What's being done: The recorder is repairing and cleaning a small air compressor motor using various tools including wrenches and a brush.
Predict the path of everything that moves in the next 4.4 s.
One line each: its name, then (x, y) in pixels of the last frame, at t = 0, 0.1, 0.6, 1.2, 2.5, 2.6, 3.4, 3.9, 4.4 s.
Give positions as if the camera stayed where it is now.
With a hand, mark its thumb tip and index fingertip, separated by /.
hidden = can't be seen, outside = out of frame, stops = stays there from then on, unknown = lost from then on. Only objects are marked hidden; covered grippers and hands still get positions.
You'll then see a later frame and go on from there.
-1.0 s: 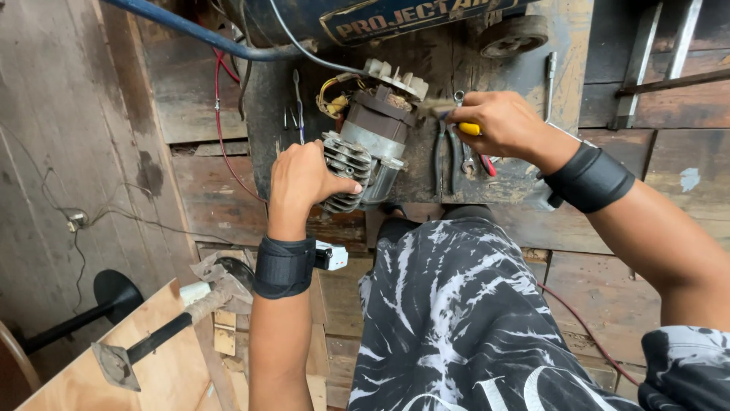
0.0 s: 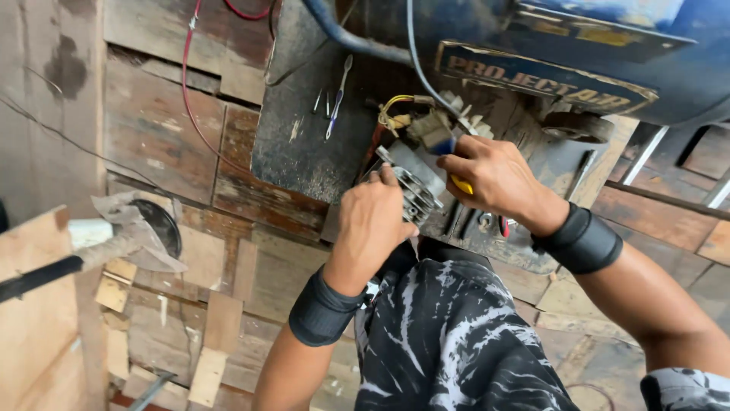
air compressor motor with finned head: (417, 166) (415, 166) (420, 192) (435, 208) (464, 212) (467, 217) (452, 209) (432, 201) (385, 188)
paintbrush with yellow and blue handle: (445, 148) (431, 147) (415, 159) (386, 156) (336, 153) (339, 160) (410, 190) (429, 179) (479, 175)
left hand: (414, 227)/(383, 165) (409, 227)/(384, 165) (404, 158)/(411, 154) (426, 132)/(423, 124) (446, 113)/(446, 113) (447, 113)/(448, 113) (431, 122)/(430, 121) (418, 130)/(419, 114) (382, 124)/(379, 121)
right hand: (451, 181)/(439, 166) (448, 181)/(437, 167) (462, 200)/(454, 185) (435, 186)/(434, 177) (388, 172)/(390, 162) (393, 170)/(395, 162) (466, 204)/(465, 192) (486, 193)/(486, 180) (523, 192)/(521, 184)

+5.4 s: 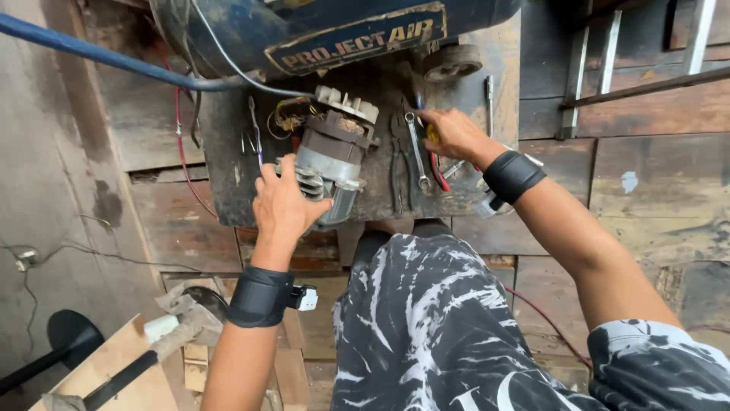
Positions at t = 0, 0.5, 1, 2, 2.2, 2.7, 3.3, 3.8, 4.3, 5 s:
air compressor motor with finned head: (331, 156) (327, 157) (321, 170) (275, 204) (261, 196) (270, 194) (279, 192) (268, 192) (261, 187) (260, 149)
paintbrush with yellow and blue handle: (420, 105) (425, 113) (412, 142) stops
hammer with red and black handle: hidden hidden hidden hidden (304, 154) (316, 157) (301, 155) (287, 130) (238, 140) hidden
blue and white toothbrush: (255, 130) (255, 130) (255, 130) (255, 130) (255, 130) (255, 130) (255, 130) (277, 120) (240, 127) hidden
left hand: (328, 206)/(290, 156) (317, 203)/(292, 159) (309, 203)/(286, 157) (269, 170)/(268, 158) (299, 212)/(289, 201) (325, 210)/(318, 205) (294, 179)/(281, 169) (279, 140)/(269, 124) (246, 159)/(247, 148) (222, 112)/(222, 112)
right hand: (425, 138)/(417, 109) (432, 147)/(432, 138) (486, 177)/(484, 168) (304, 214)/(280, 186) (273, 220)/(252, 190) (301, 228)/(235, 190) (308, 218)/(254, 194) (293, 225)/(243, 203) (286, 220)/(231, 188) (279, 188)/(257, 149)

